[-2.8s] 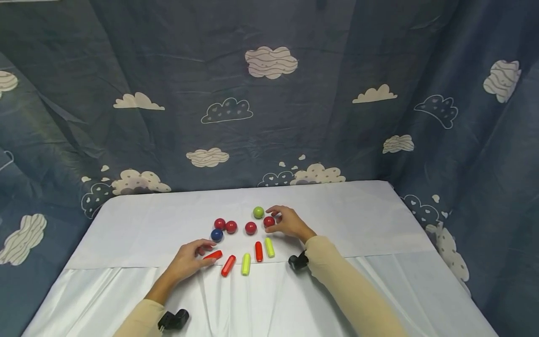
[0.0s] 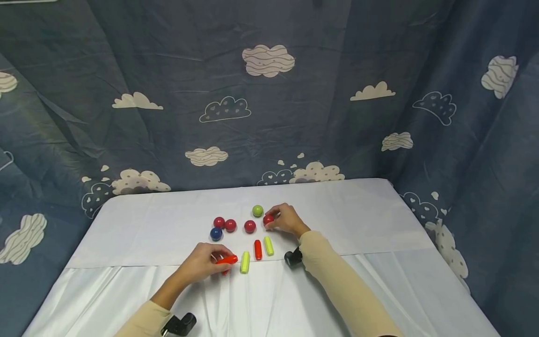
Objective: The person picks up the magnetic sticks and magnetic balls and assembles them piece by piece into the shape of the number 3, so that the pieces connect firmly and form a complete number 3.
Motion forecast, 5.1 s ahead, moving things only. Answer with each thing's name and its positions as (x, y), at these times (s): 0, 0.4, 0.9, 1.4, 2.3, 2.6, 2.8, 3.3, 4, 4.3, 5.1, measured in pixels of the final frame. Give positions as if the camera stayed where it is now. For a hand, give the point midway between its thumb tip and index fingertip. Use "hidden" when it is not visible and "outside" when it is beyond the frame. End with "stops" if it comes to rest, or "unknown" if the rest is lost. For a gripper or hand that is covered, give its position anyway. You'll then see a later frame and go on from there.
red magnetic stick: (227, 260) (242, 275) (252, 289) (254, 293) stops
red magnetic ball: (269, 221) (269, 221) (269, 221) (268, 221) (269, 221) (271, 218) (273, 219) (278, 222) (282, 234) (283, 246) (281, 271)
left hand: (240, 261) (255, 275) (264, 290) (266, 294) stops
right hand: (273, 220) (273, 220) (273, 220) (273, 221) (273, 219) (275, 217) (276, 218) (280, 221) (287, 235) (288, 246) (287, 273)

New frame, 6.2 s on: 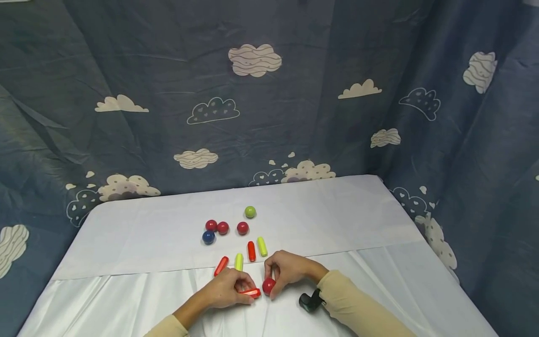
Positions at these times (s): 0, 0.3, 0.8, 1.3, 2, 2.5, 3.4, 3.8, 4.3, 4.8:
left hand: (263, 294) (263, 294) (264, 293) (263, 293) (255, 290) (237, 266) (218, 237) stops

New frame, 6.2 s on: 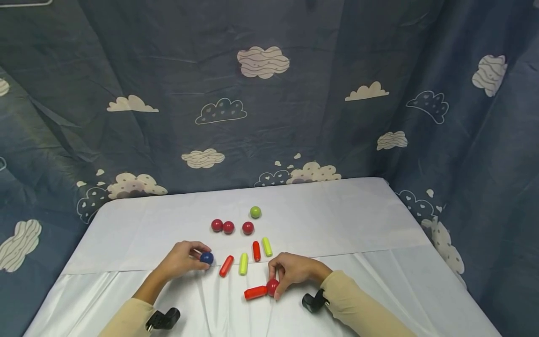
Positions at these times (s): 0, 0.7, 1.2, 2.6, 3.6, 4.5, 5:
blue magnetic ball: (206, 258) (214, 277) (224, 288) (235, 292) (235, 291) (238, 288) (237, 286)
left hand: (219, 258) (227, 279) (236, 289) (249, 292) (255, 290) (262, 289) (262, 288)

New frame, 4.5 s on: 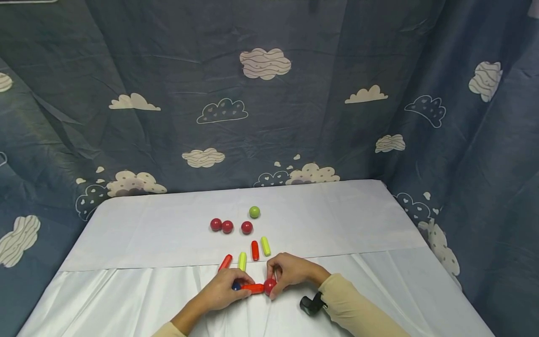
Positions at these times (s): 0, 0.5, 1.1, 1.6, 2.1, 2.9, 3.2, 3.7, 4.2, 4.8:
yellow-green magnetic stick: (265, 246) (265, 246) (265, 246) (266, 246) (266, 245) (268, 244) (270, 245) (269, 252) (268, 260) (269, 264)
right hand: (278, 287) (277, 285) (279, 254) (273, 240) (268, 242) (272, 239) (274, 240) (274, 246) (273, 253) (273, 257)

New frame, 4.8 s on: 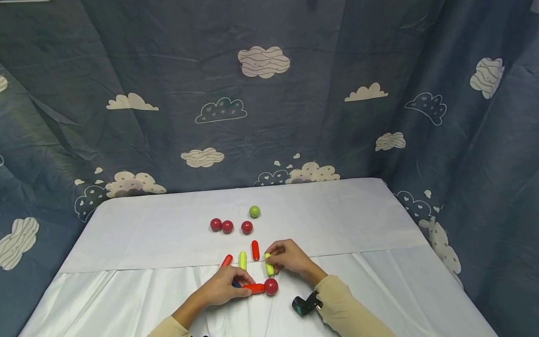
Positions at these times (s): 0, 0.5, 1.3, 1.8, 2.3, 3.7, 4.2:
right hand: (273, 257) (274, 258) (273, 259) (274, 254) (278, 232) (257, 211) (258, 212)

